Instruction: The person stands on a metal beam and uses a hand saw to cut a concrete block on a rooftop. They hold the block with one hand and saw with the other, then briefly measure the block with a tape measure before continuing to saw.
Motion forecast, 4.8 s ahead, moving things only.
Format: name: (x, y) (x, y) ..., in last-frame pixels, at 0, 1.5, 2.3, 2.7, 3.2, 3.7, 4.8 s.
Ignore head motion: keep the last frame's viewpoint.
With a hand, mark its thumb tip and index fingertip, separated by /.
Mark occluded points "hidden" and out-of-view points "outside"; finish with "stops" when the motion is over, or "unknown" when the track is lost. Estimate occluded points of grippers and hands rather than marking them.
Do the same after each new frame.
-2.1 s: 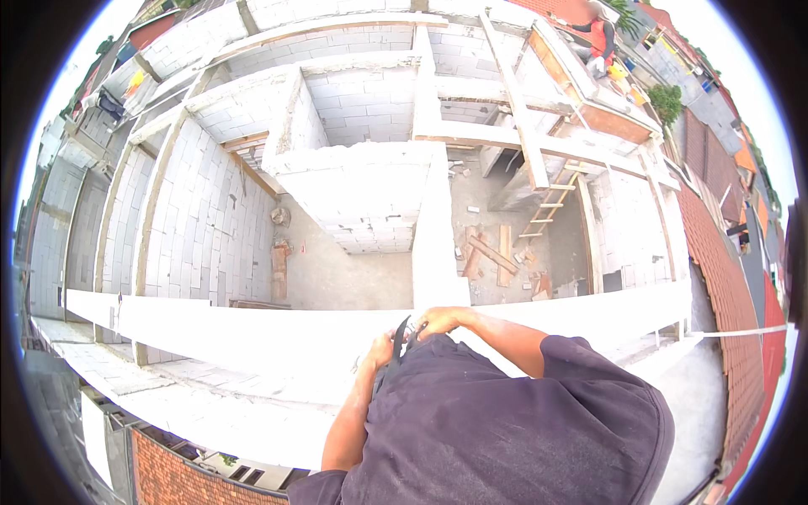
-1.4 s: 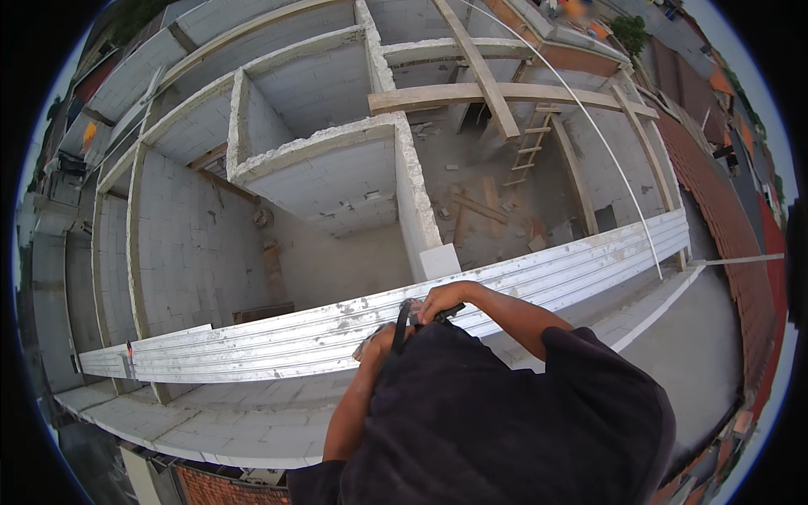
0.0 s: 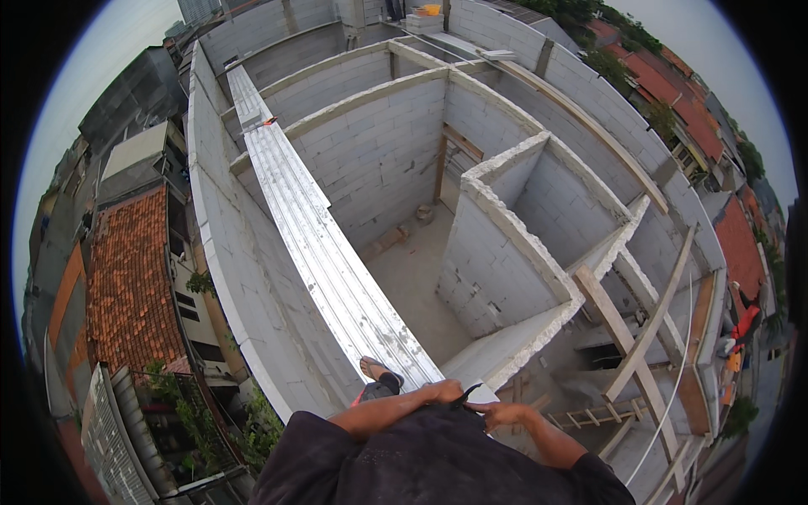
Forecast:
left hand: (461, 405)/(456, 401) (417, 426)/(415, 426) (355, 408)/(349, 413) (293, 345)/(275, 352) (287, 323)/(266, 338) (286, 327)/(267, 343) (225, 215)/(211, 225)
right hand: (484, 425)/(464, 412) (527, 423)/(529, 417) (510, 377)/(511, 377) (505, 332)/(506, 333) (518, 308)/(520, 311) (431, 256)/(435, 256) (381, 182)/(386, 186)

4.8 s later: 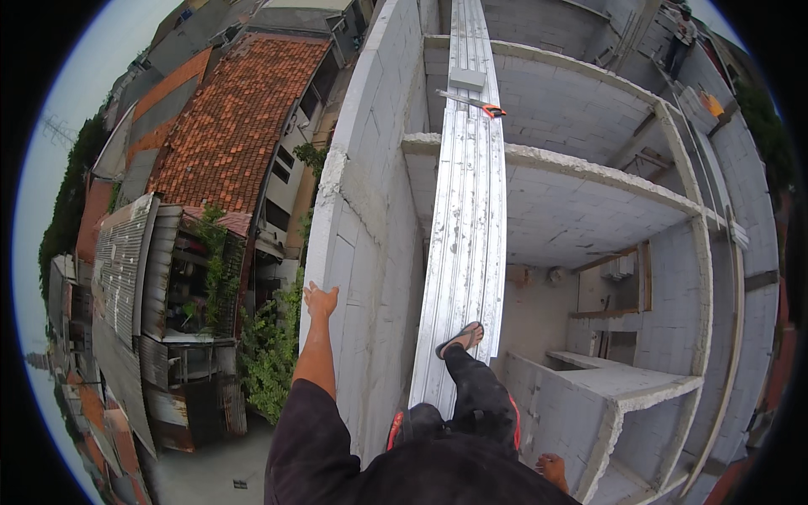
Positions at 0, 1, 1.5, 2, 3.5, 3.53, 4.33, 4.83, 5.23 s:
hand saw with orange handle: (476, 104) (476, 104) (476, 104) (476, 104) (469, 106) (470, 108) (471, 99) (442, 38) (397, 33)
left hand: (338, 288)/(309, 280) (324, 264)/(304, 266) (361, 106)/(340, 101) (368, 111)/(342, 108) (365, 48)/(347, 43) (364, 49)/(345, 44) (375, 45)/(358, 38) (373, 43)/(351, 40) (377, 37)/(353, 36)
right hand: (541, 456)/(541, 453) (564, 257)/(563, 260) (554, 218)/(553, 225) (553, 128)/(554, 136) (496, 114)/(495, 114) (496, 116)/(495, 115) (488, 98)/(489, 97) (471, 46)/(469, 45) (432, 30)/(429, 28)

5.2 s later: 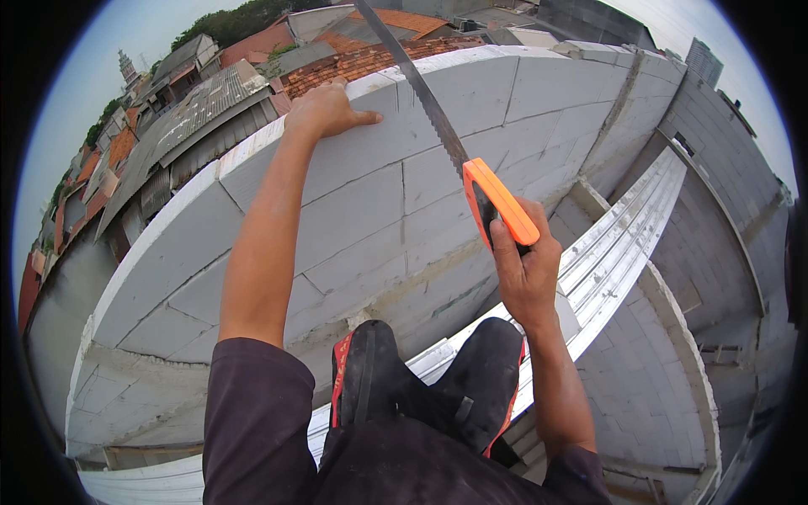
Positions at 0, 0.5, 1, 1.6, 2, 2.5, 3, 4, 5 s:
hand saw with orange handle: (452, 143) (439, 134) (431, 116) (470, 161) (452, 122) (447, 120) (469, 148) (468, 139) (428, 89)
left hand: (375, 122)/(335, 87) (375, 116)/(332, 81) (377, 113)/(336, 81) (371, 117)/(329, 85) (372, 115)/(332, 80) (384, 112)/(345, 78) (374, 113)/(336, 77) (379, 112)/(343, 75) (388, 110)/(355, 74)
right hand: (497, 223)/(501, 203) (485, 216)/(495, 187) (473, 192)/(488, 174) (532, 228)/(531, 216) (529, 161)/(522, 155) (508, 149)/(516, 144) (521, 178)/(525, 180) (516, 142)/(518, 149) (484, 101)/(497, 113)

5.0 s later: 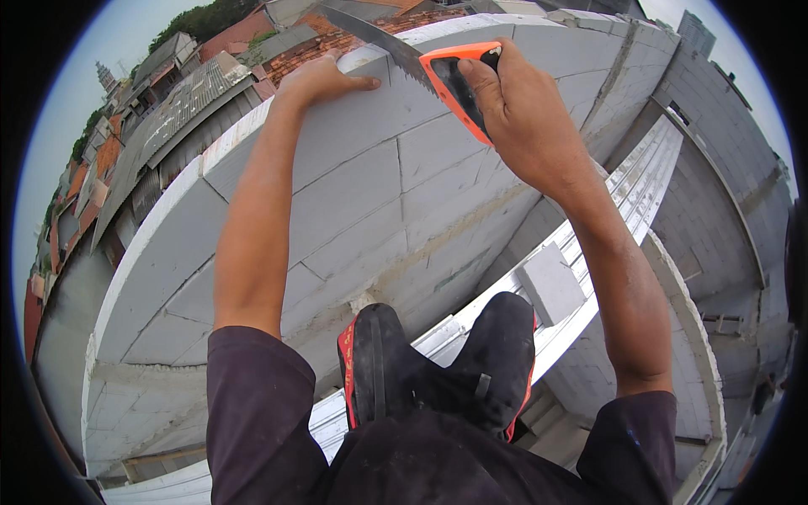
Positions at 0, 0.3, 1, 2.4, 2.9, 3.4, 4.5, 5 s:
hand saw with orange handle: (417, 66) (440, 102) (424, 101) (455, 120) (448, 101) (470, 90) (426, 77) (470, 137)
right hand: (486, 77)/(499, 89) (516, 111)/(514, 117) (485, 146)/(494, 135) (515, 156)/(527, 138) (517, 89)/(525, 98) (525, 114)/(537, 116) (488, 82)/(502, 88) (538, 173)/(542, 160)

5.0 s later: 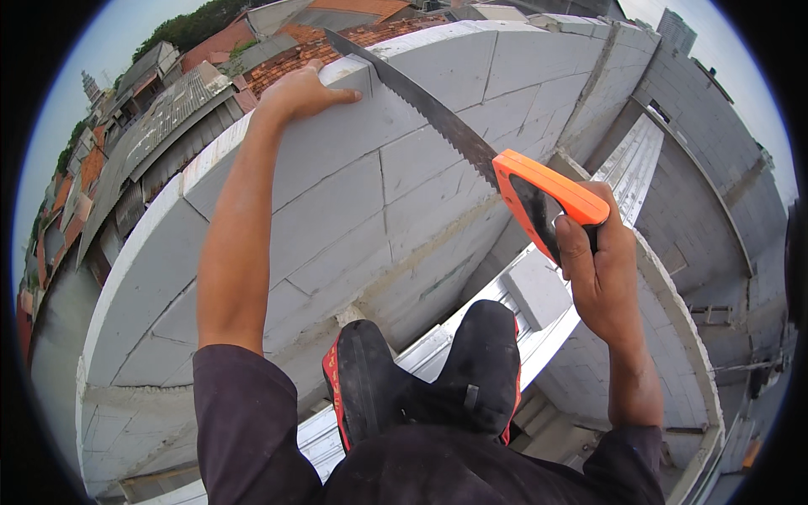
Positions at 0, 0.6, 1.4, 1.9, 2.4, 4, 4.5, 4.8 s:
hand saw with orange handle: (477, 151) (461, 136) (473, 161) (465, 140) (433, 102) (615, 273) (580, 251) (596, 252)
right hand: (548, 192)/(551, 177) (521, 177)/(530, 161) (524, 205)/(533, 184) (524, 181)/(531, 166) (483, 144)/(494, 138) (647, 242)/(629, 207) (603, 220)/(590, 184) (623, 213)/(607, 184)

